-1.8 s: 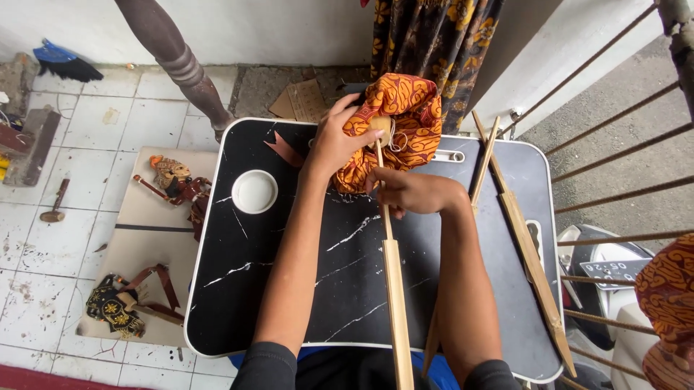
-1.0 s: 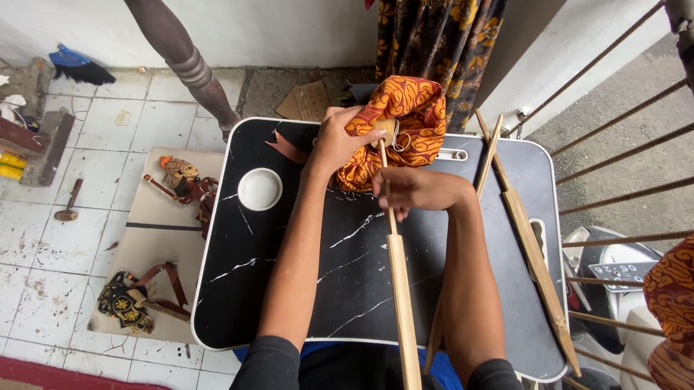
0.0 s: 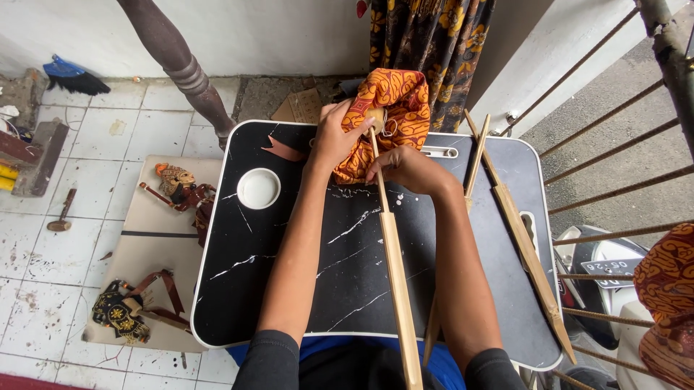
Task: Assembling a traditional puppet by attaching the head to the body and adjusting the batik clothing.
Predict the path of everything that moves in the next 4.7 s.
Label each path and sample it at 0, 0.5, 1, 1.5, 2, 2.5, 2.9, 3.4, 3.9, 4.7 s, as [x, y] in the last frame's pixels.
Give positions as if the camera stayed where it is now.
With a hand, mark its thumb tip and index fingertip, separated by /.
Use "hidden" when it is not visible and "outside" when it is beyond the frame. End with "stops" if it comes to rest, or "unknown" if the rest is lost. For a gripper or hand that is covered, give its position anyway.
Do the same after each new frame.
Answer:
puppet body with orange batik skirt: [390, 122] [390, 122] [392, 125] [395, 124] [394, 121] [395, 119] [395, 116] [398, 128] [400, 134] [397, 143]
long tapered wooden rod: [396, 265] [398, 270] [398, 279] [422, 262] [438, 247] [428, 222] [419, 206] [396, 230] [383, 247] [380, 261]
left hand: [373, 122]/[363, 100] [374, 123]/[362, 100] [371, 119]/[361, 101] [372, 124]/[360, 105] [377, 125]/[367, 108] [379, 125]/[369, 109] [380, 126]/[368, 108] [357, 101]/[369, 119] [386, 147]/[359, 98] [361, 138]/[347, 110]
right hand: [382, 176]/[366, 179] [389, 214]/[372, 205] [383, 196]/[369, 194] [388, 185]/[373, 175] [393, 177]/[376, 159] [414, 200]/[392, 178] [413, 165]/[397, 125] [380, 191]/[391, 175] [379, 206]/[385, 196] [390, 211]/[389, 197]

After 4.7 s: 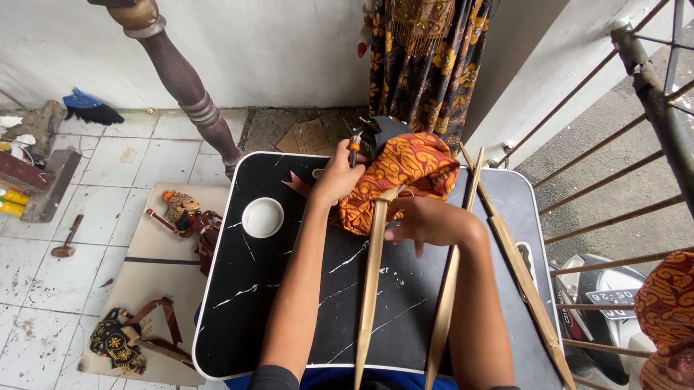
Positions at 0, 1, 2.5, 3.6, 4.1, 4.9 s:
puppet body with orange batik skirt: [397, 173] [394, 184] [397, 201] [404, 233] stops
left hand: [363, 169]/[349, 142] [366, 174]/[357, 154] [365, 190]/[358, 164] [380, 144]/[379, 142] [404, 134]/[403, 130] [490, 85]/[489, 91]
right hand: [390, 239]/[389, 226] [416, 160]/[437, 129] [404, 173]/[419, 146] [414, 150]/[414, 142] [424, 140]/[422, 132] [538, 100]/[532, 84]

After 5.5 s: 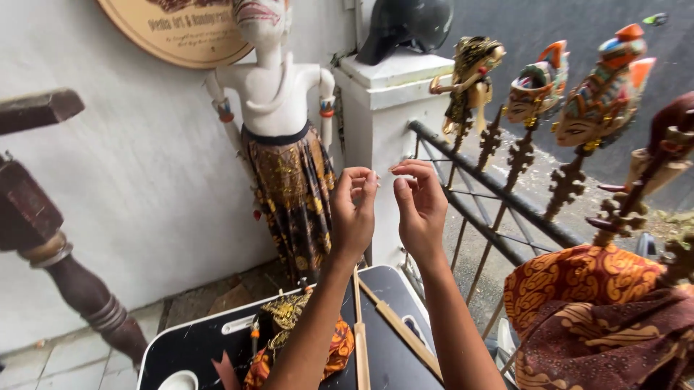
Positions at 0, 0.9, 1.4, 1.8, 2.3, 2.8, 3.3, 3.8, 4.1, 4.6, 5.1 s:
painted puppet head with tall crown: [600, 95] [600, 95] [600, 95] [601, 98] [604, 95] [608, 86] [610, 81] [557, 101] [495, 117] [357, 158] [250, 219]
left hand: [371, 175]/[374, 178] [498, 152]/[496, 155] [576, 114]/[561, 112] [596, 124]/[552, 102] [596, 121]/[555, 104] [610, 108]/[566, 89] [611, 105]/[581, 85] [553, 128]/[532, 99] [489, 147]/[465, 113] [327, 185]/[323, 153] [226, 253]/[219, 215]
right hand: [399, 178]/[394, 170] [552, 162]/[555, 152] [609, 146]/[644, 119] [606, 139]/[638, 120] [626, 132]/[634, 115] [634, 127]/[641, 107] [624, 124]/[648, 96] [576, 132]/[608, 103] [508, 143]/[533, 110] [376, 176]/[389, 140] [275, 231]/[278, 196]

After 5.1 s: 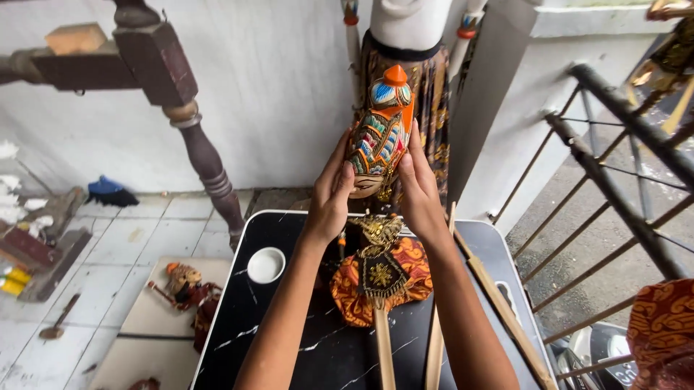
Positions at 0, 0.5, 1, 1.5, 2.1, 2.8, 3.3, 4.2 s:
painted puppet head with tall crown: [381, 135] [335, 162] [354, 154] [361, 154] [369, 156] [369, 159] [371, 160] [367, 165]
left hand: [352, 163]/[350, 124] [326, 189]/[323, 155] [350, 173]/[343, 149] [353, 174]/[349, 154] [361, 176]/[352, 159] [357, 177]/[354, 166] [358, 181]/[354, 172] [363, 182]/[354, 178]
right hand: [403, 155]/[411, 119] [353, 174]/[358, 147] [339, 183]/[372, 144] [354, 175]/[377, 146] [361, 175]/[384, 152] [360, 174]/[382, 153] [366, 168]/[384, 156] [356, 164]/[370, 160]

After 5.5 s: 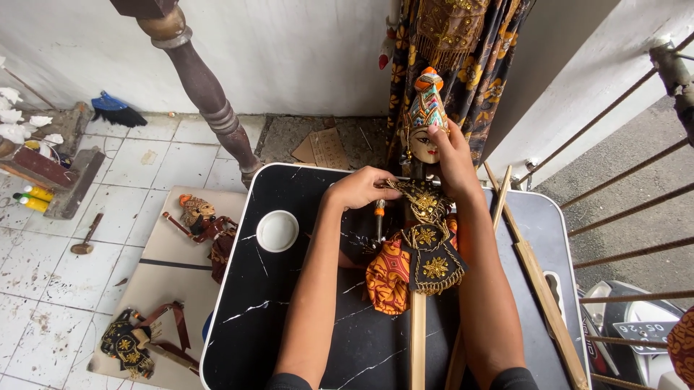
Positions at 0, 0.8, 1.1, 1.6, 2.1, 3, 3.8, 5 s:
painted puppet head with tall crown: [426, 119] [409, 133] [414, 132] [415, 130] [410, 130] [421, 132] [430, 131] [417, 146]
left hand: [398, 197]/[399, 186] [389, 202]/[389, 187] [389, 202]/[390, 186] [399, 164]/[382, 132] [407, 141]/[392, 117] [418, 144]/[402, 121] [416, 171]/[389, 162] [419, 163]/[401, 124]
right hand: [424, 120]/[437, 114] [404, 136]/[421, 125] [414, 134]/[427, 127] [413, 131]/[429, 124] [408, 131]/[423, 117] [416, 125]/[425, 106] [421, 127]/[435, 110] [414, 149]/[425, 145]

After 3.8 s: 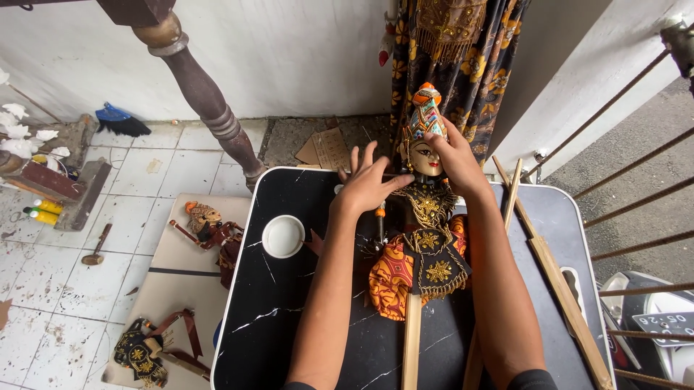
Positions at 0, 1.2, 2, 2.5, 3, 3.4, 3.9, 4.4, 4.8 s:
painted puppet head with tall crown: [426, 132] [414, 148] [406, 146] [407, 145] [404, 150] [409, 150] [400, 155] stops
left hand: [414, 173]/[387, 165] [416, 166]/[396, 127] [416, 159]/[394, 125] [417, 152]/[395, 127] [407, 147]/[389, 133] [422, 154]/[394, 136] [408, 149]/[387, 135] stops
right hand: [416, 129]/[430, 110] [411, 152]/[422, 146] [425, 122]/[409, 121] [404, 123]/[396, 139] [400, 133]/[393, 142] [405, 129]/[399, 138] [403, 133]/[398, 154] [406, 134]/[394, 153] [405, 130]/[394, 145]

